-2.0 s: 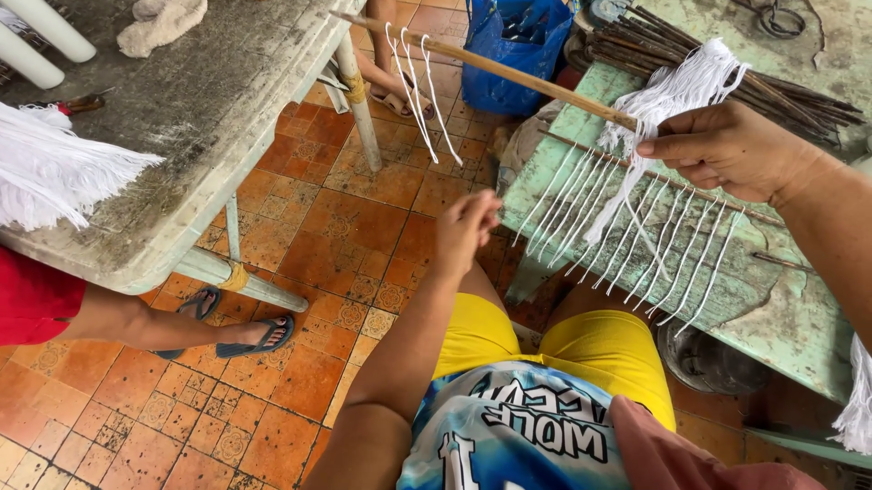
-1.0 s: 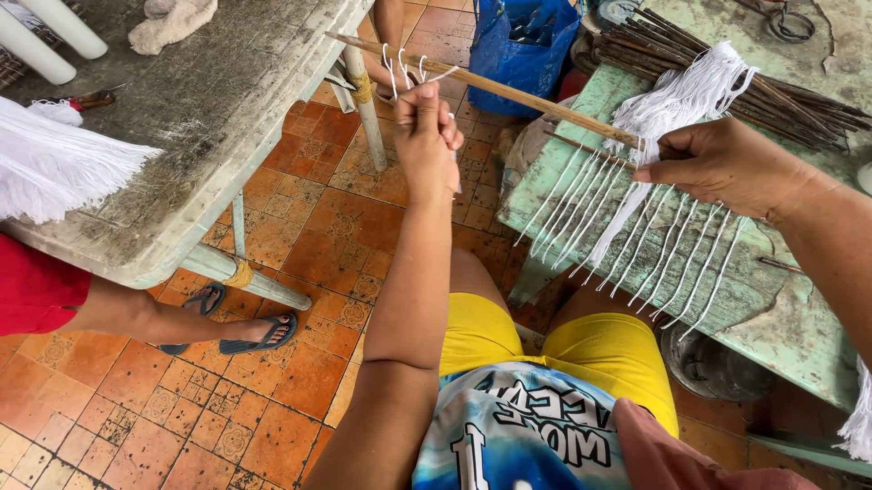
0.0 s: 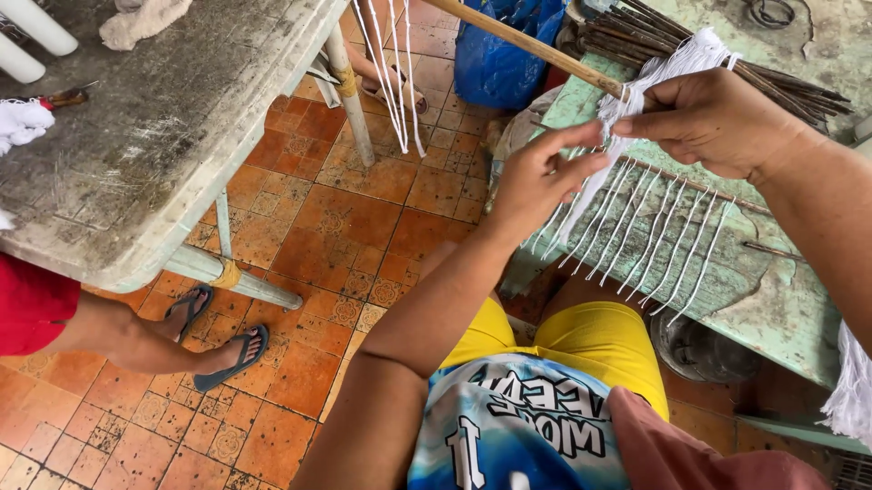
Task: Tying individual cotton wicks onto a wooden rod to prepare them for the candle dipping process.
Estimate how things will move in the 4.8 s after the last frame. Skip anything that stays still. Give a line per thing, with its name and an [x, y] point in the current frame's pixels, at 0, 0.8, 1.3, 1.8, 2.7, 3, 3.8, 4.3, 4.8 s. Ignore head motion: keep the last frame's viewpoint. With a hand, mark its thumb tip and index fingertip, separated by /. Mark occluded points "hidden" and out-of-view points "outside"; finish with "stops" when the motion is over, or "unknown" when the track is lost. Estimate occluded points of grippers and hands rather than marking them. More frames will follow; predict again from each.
light wooden rod with looped white cotton wicks: [504, 33] [486, 60] [489, 47] [459, 60] [471, 64] [484, 32] [485, 21] [497, 17] [481, 35]
left hand: [594, 165]/[595, 128] [416, 65]/[422, 70] [447, 161]/[454, 142] [548, 181]/[550, 152] [416, 78]/[422, 81] [453, 139]/[458, 115] [605, 144]/[602, 130] [602, 141]/[600, 139] [573, 116]/[576, 118]
right hand: [621, 129]/[651, 137] [624, 151]/[662, 158] [635, 144]/[667, 150] [609, 141]/[627, 153] [607, 145]/[630, 160] [622, 126]/[639, 135] [612, 120]/[670, 124] [612, 128]/[666, 129] [605, 135]/[654, 139]

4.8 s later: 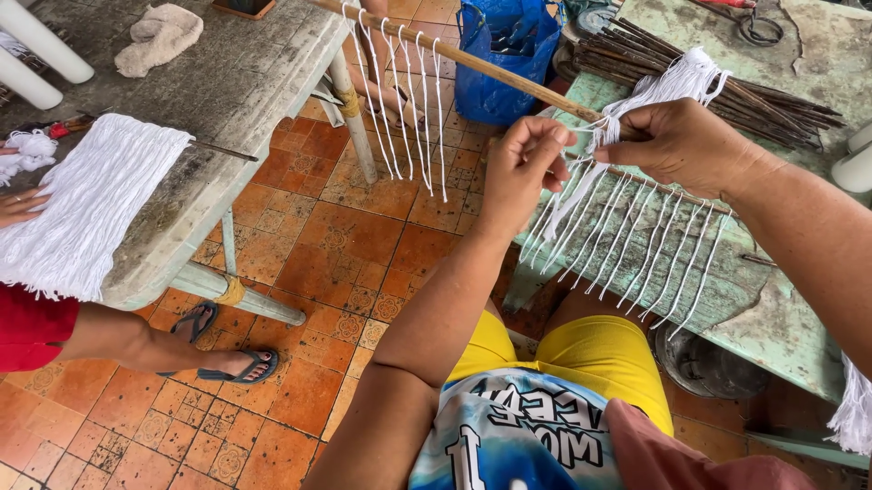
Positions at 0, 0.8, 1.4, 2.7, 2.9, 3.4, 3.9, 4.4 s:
light wooden rod with looped white cotton wicks: [474, 63] [473, 56] [471, 85] [480, 64] [471, 56] [483, 79] [492, 65] [485, 55]
left hand: [563, 138]/[566, 139] [589, 162]/[588, 133] [470, 105]/[475, 106] [544, 194]/[545, 183] [605, 170]/[596, 142] [497, 114]/[503, 114] [481, 146]/[490, 128] [545, 213]/[547, 208]
right hand: [596, 155]/[643, 159] [591, 148]/[632, 158] [597, 166]/[638, 169] [607, 150]/[641, 154] [598, 149]/[633, 156] [610, 164]/[646, 169] [625, 157]/[655, 163] [623, 142]/[652, 147]

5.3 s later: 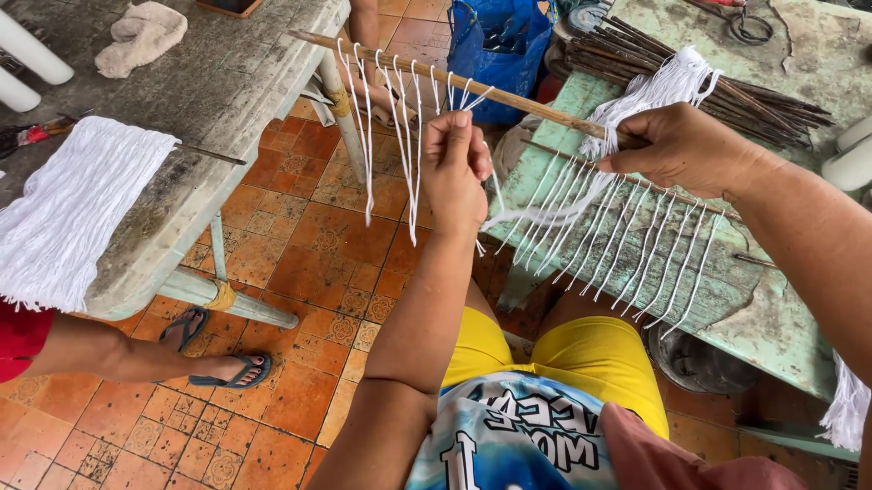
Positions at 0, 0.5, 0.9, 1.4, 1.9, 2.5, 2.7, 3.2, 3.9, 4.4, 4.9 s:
light wooden rod with looped white cotton wicks: [466, 84] [477, 54] [446, 93] [454, 112] [457, 108] [466, 91] [461, 90] [480, 87] [480, 67] [483, 47] [480, 65]
left hand: [465, 120]/[471, 127] [493, 258]/[499, 247] [570, 203]/[566, 170] [513, 151]/[516, 158] [488, 157]/[493, 165] [537, 255]/[547, 257] [598, 186]/[597, 144] [537, 137]/[553, 129] [508, 267]/[512, 256] [608, 161]/[603, 130] [541, 120]/[544, 122]
right hand: [604, 169]/[639, 170] [622, 148]/[660, 146] [595, 164]/[639, 163] [596, 181]/[635, 176] [611, 179]/[652, 171] [622, 156]/[623, 158] [610, 155]/[615, 170] [635, 160]/[637, 169] [637, 126]/[640, 134] [615, 132]/[657, 146] [608, 143]/[646, 152]

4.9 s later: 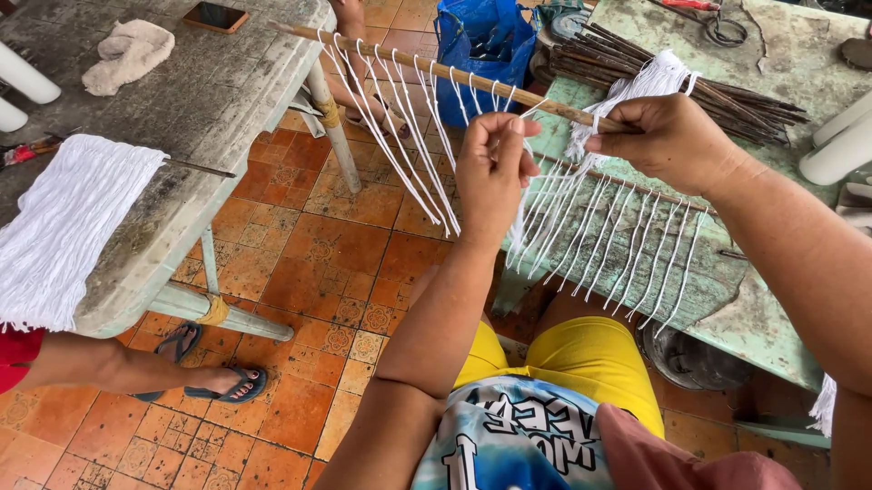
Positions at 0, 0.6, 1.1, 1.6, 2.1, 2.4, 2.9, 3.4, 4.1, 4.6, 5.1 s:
light wooden rod with looped white cotton wicks: [461, 76] [448, 58] [434, 80] [433, 74] [448, 99] [450, 80] [466, 54] [447, 82] [463, 82] [526, 64] [589, 127]
left hand: [522, 128]/[525, 129] [506, 271]/[514, 272] [579, 175]/[575, 147] [567, 170]/[566, 152] [530, 149]/[537, 152] [534, 182]/[540, 163] [535, 275]/[536, 270] [558, 157]/[560, 158] [592, 192]/[608, 181] [594, 290]/[616, 283] [644, 271]/[658, 247]
right hand: [587, 148]/[625, 155] [599, 135]/[619, 144] [586, 151]/[604, 159] [574, 152]/[619, 158] [582, 167]/[595, 171] [590, 158]/[606, 163] [607, 150]/[620, 148] [585, 164]/[596, 166] [608, 124]/[608, 127] [720, 114]/[702, 104] [785, 185]/[761, 162]

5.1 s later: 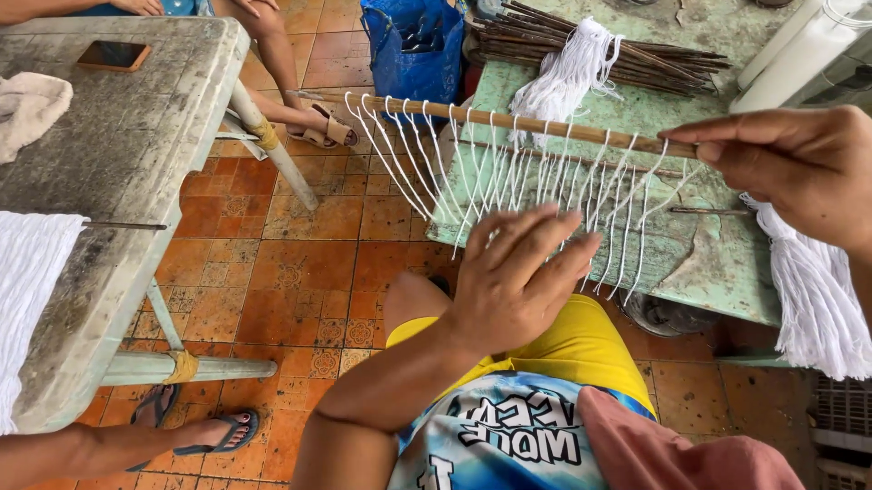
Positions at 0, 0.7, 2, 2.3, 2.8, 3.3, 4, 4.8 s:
light wooden rod with looped white cotton wicks: [507, 121] [490, 128] [590, 247] [565, 224] [558, 168] [555, 162] [554, 156] [568, 164]
left hand: [588, 256]/[593, 234] [626, 235]/[622, 182] [342, 206]/[345, 199] [379, 203]/[385, 189] [427, 155]/[433, 147] [438, 146]/[441, 138] [446, 137]/[446, 127] [432, 144]/[421, 134]
right hand: [702, 149]/[676, 130] [694, 162]/[666, 143] [822, 309]/[815, 293] [752, 265]/[753, 248] [688, 189]/[681, 182] [671, 189]/[662, 177] [660, 181]/[655, 167] [653, 188]/[679, 155]

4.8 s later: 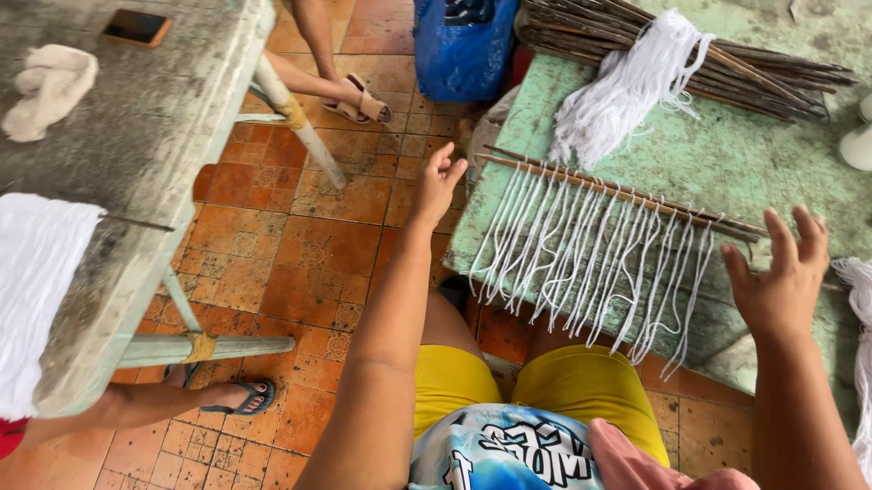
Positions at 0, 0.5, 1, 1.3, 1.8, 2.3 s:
left hand: [462, 161]/[452, 144] [442, 295]/[440, 287] [451, 294]/[446, 293] [465, 293]/[449, 291] [460, 289]/[451, 292] [444, 284]/[442, 291]
right hand: [724, 249]/[768, 214] [709, 302]/[749, 279] [722, 294]/[744, 285] [726, 290]/[743, 285] [715, 294]/[735, 287] [726, 298]/[741, 290]

